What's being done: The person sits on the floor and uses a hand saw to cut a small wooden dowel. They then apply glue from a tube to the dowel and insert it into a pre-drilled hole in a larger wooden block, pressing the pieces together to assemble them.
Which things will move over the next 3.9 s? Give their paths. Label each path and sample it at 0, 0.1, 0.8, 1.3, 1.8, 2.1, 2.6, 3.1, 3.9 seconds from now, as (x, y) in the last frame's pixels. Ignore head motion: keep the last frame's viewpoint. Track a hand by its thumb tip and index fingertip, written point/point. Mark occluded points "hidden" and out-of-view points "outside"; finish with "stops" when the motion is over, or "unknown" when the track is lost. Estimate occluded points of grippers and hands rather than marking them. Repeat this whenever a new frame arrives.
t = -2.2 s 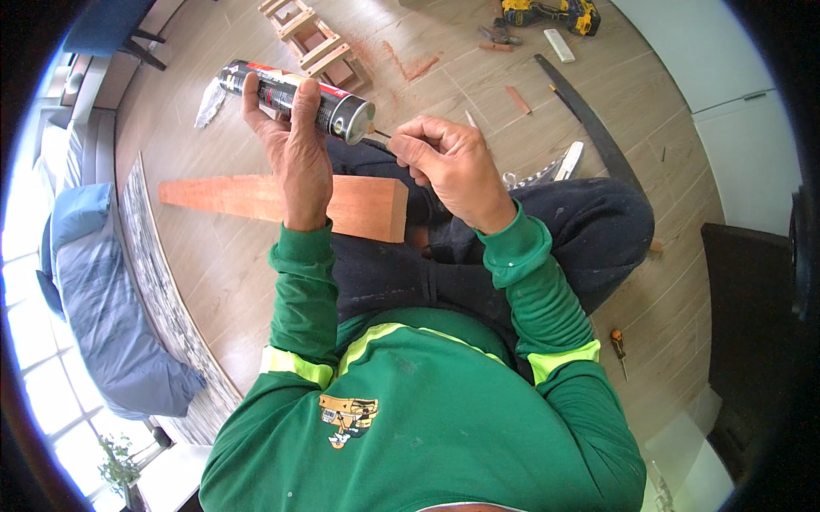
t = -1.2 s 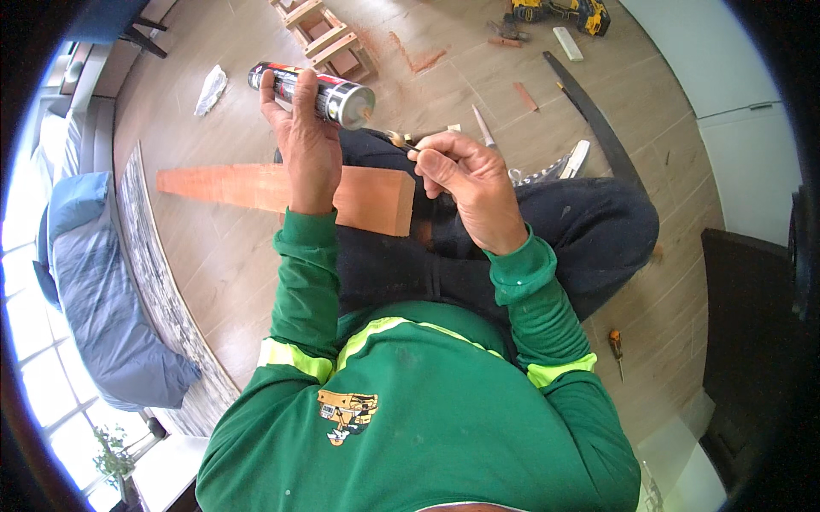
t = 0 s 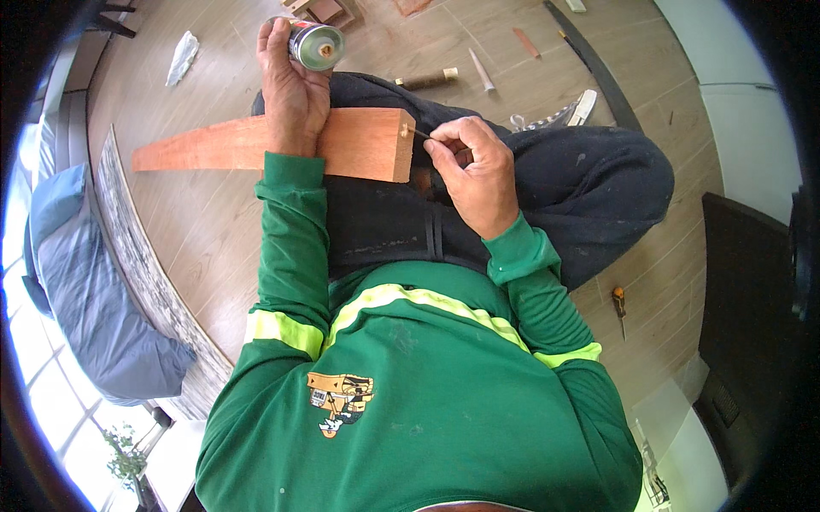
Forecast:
right hand: (431, 146)/(437, 139) (432, 145)/(436, 136) (432, 144)/(434, 137) (436, 149)/(438, 141) (434, 138)/(437, 131) (431, 136)/(435, 130) (431, 136)/(436, 134) (428, 134)/(432, 130) (431, 128)/(434, 121)

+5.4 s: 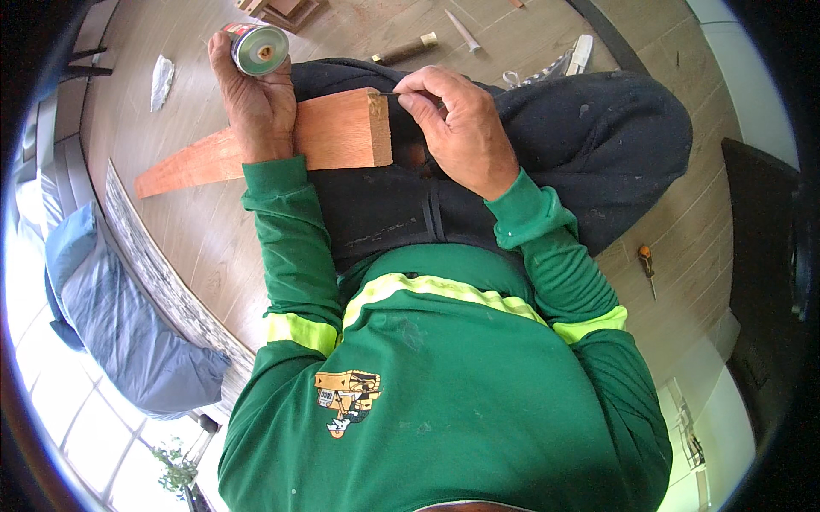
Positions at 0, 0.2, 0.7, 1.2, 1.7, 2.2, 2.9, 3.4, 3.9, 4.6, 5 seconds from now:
black and red glue cartridge: (255, 46) (256, 46) (254, 46) (253, 48) (255, 46) (255, 47) (255, 46) (276, 37) (289, 33) (269, 25) (260, 25)
thin metal nail: (388, 93) (398, 111) (395, 114) (393, 121) (393, 124) (393, 123) (396, 121) (401, 152) (373, 54) (372, 59) (370, 60)
left hand: (208, 51)/(241, 31) (209, 49)/(242, 31) (209, 47)/(244, 31) (209, 48)/(243, 31) (211, 47)/(244, 32) (211, 45)/(243, 32) (212, 44)/(247, 30) (239, 27)/(246, 12) (270, 13)/(255, 8) (281, 16)/(216, 9) (276, 17)/(205, 14)
right hand: (405, 98)/(410, 91) (414, 109)/(416, 101) (414, 119)/(418, 110) (414, 130)/(415, 121) (414, 128)/(412, 119) (416, 128)/(414, 119) (416, 135)/(419, 124) (426, 148)/(427, 139) (403, 68)/(409, 56) (396, 75)/(402, 67) (392, 75)/(399, 67)

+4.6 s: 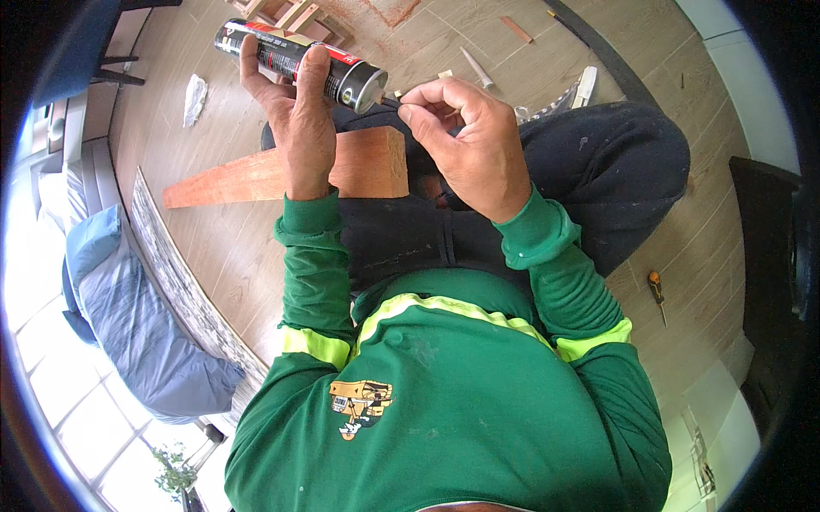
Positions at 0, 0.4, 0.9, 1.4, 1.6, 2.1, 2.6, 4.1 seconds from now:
black and red glue cartridge: (301, 64) (294, 64) (301, 62) (306, 57) (305, 57) (279, 74) (299, 72) (312, 71)
thin metal nail: (391, 101) (389, 102) (393, 100) (388, 96) (387, 96) (421, 140) (415, 184) (413, 186)
left hand: (312, 58)/(254, 43) (308, 59)/(243, 48) (310, 56)/(250, 45) (288, 63)/(252, 43) (286, 68)/(248, 45) (256, 84)/(230, 65) (270, 78)/(258, 57) (280, 63)/(262, 40)
right hand: (411, 116)/(417, 108) (409, 115)/(415, 108) (411, 110)/(417, 102) (404, 104)/(393, 112) (407, 103)/(395, 114) (436, 148)/(430, 147) (426, 194)/(431, 188) (430, 192)/(432, 183)

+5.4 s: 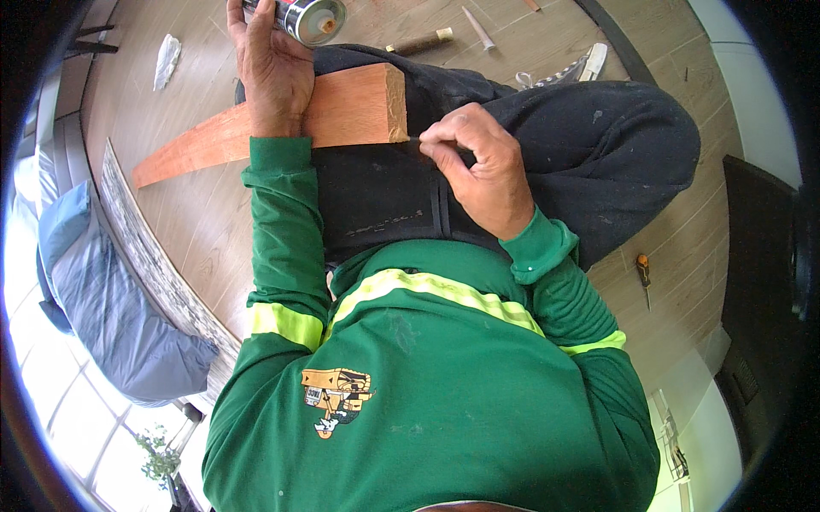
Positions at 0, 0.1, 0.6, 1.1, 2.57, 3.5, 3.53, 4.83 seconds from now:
black and red glue cartridge: (302, 14) (302, 14) (303, 14) (304, 14) (302, 17) (279, 16) (280, 15) (284, 10)
thin metal nail: (413, 138) (413, 137) (411, 137) (409, 134) (408, 114) (411, 74) (411, 75) (416, 50)
left hand: (263, 0)/outside (263, 1)/outside (264, 2)/outside (264, 3)/outside (257, 8)/outside (247, 16)/outside (248, 16)/outside (258, 11)/outside
right hand: (431, 146)/(433, 136) (431, 145)/(433, 134) (428, 141)/(431, 131) (427, 137)/(427, 127) (426, 119)/(429, 109) (426, 89)/(430, 80) (426, 87)/(430, 79) (433, 65)/(439, 58)

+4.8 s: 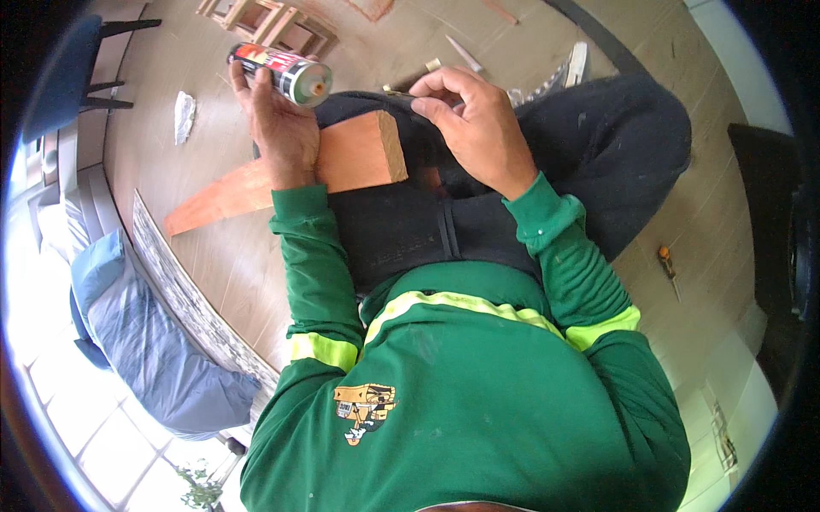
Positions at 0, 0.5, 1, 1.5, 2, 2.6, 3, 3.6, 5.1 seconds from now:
black and red glue cartridge: (281, 72) (287, 67) (344, 35) (356, 10) (369, 3) outside outside outside outside
thin metal nail: (400, 93) (370, 58) (473, 7) (458, 10) stops
white tapered plastic nozzle: (464, 54) (464, 54) (464, 54) (464, 54) (454, 36) outside outside outside outside
left hand: (257, 76)/(245, 59) (272, 68)/(247, 62) (363, 44)/(327, 11) (372, 6)/(340, 3) outside/(380, 7) outside outside outside outside
right hand: (418, 104)/(422, 96) (398, 66)/(402, 58) (478, 9)/(482, 9) (466, 9)/(476, 9) (459, 50)/(468, 42) outside outside outside (404, 7)/(421, 9)

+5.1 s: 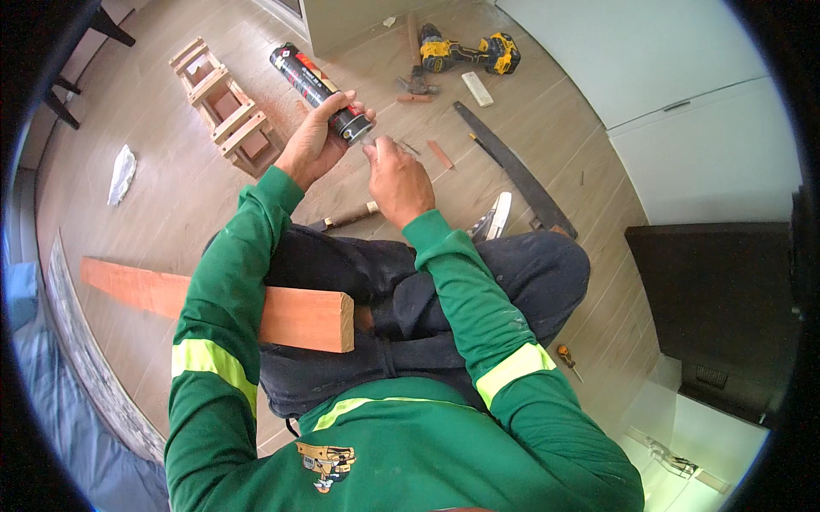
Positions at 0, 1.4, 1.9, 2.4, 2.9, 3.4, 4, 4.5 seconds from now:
black and red glue cartridge: (320, 92) (305, 83) (311, 87) (313, 90) (309, 94) (313, 95) stops
white tapered plastic nozzle: (369, 145) (353, 152) (350, 152) (357, 148) (356, 145) (356, 157) stops
left hand: (348, 92)/(351, 98) (318, 105)/(335, 84) (318, 107)/(337, 83) (327, 76)/(335, 81) (328, 86)/(328, 84) (323, 85)/(325, 70) (328, 92)/(325, 78) (326, 96)/(326, 81)
right hand: (367, 148)/(380, 151) (362, 147)/(354, 168) (359, 151)/(352, 170) (354, 157)/(366, 155) (351, 155)/(364, 156) (365, 140)/(346, 162) (358, 151)/(354, 163) (353, 158)/(357, 166)

